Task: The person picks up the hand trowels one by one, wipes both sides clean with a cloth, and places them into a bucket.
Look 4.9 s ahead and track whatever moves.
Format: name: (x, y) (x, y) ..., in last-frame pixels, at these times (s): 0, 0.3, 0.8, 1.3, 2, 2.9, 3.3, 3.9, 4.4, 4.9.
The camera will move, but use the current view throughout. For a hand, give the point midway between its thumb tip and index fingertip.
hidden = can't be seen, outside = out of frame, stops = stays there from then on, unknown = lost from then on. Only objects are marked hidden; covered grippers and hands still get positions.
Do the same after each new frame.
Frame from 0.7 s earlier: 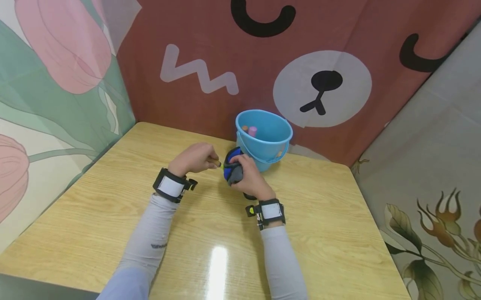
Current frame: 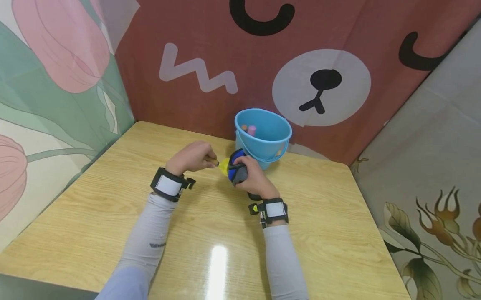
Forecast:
blue and gray cloth: (238, 169) (240, 169) (242, 168) (245, 168) (253, 169) (248, 167) (240, 167) (233, 169) (235, 170) (238, 171)
right hand: (236, 175) (239, 176) (242, 175) (245, 175) (255, 174) (247, 170) (239, 170) (232, 173) (234, 175) (237, 175)

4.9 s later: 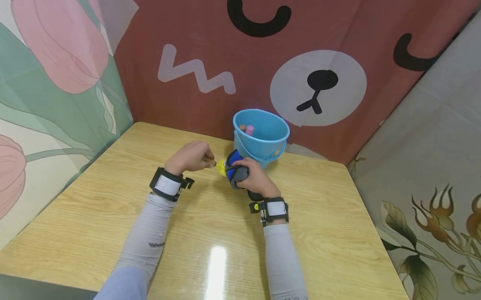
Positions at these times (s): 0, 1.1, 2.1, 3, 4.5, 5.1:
blue and gray cloth: (237, 170) (246, 170) (242, 165) (234, 167) (241, 169) (247, 169)
left hand: (215, 165) (213, 164) (214, 168) (220, 169) (215, 165) (206, 159)
right hand: (236, 175) (247, 175) (243, 168) (234, 171) (242, 174) (249, 174)

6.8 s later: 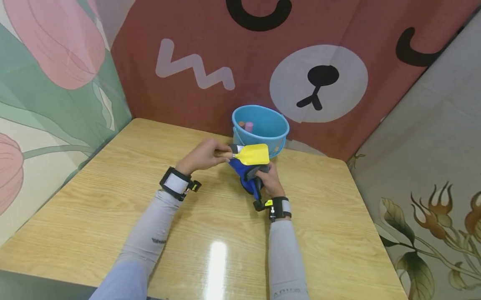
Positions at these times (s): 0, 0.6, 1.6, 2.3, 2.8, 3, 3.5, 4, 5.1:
yellow hand trowel with wooden handle: (238, 156) (235, 156) (230, 161) (227, 157) (239, 162) (240, 162) (237, 163) (231, 163) (223, 161)
blue and gray cloth: (247, 172) (249, 171) (258, 173) (253, 173) (246, 175) (247, 174) (251, 174) stops
left hand: (233, 158) (229, 159) (225, 163) (222, 158) (234, 163) (234, 164) (232, 166) (225, 166) (218, 163)
right hand: (254, 166) (257, 164) (265, 170) (262, 170) (254, 172) (256, 171) stops

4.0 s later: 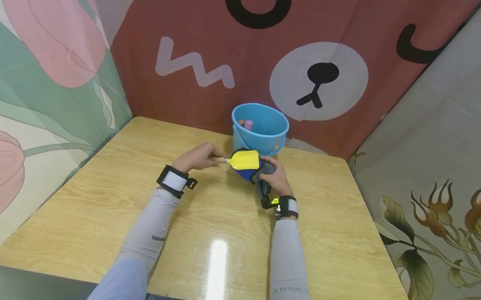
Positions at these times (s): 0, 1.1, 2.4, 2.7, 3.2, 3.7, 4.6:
blue and gray cloth: (253, 172) (253, 171) (245, 173) (249, 172) (254, 171) (252, 172) (242, 176)
right hand: (260, 166) (259, 168) (253, 169) (258, 167) (261, 167) (258, 169) (249, 173)

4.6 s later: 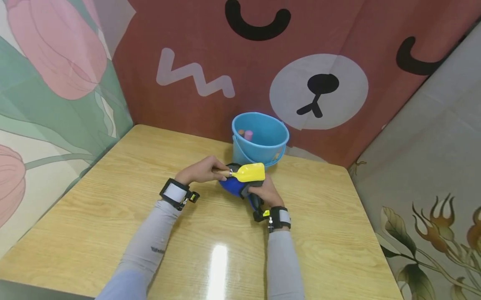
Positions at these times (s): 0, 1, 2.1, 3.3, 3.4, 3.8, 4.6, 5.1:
yellow hand trowel with wooden handle: (237, 174) (226, 173) (228, 169) (232, 172) (230, 171) (224, 168) (231, 136) (250, 123)
blue and gray cloth: (242, 185) (250, 183) (244, 183) (246, 182) (249, 181) (258, 178) (274, 196) (275, 195)
left hand: (231, 178) (221, 177) (223, 173) (225, 177) (224, 176) (219, 172) (226, 143) (246, 127)
right hand: (248, 182) (258, 178) (251, 178) (253, 176) (256, 176) (267, 175) (283, 195) (285, 195)

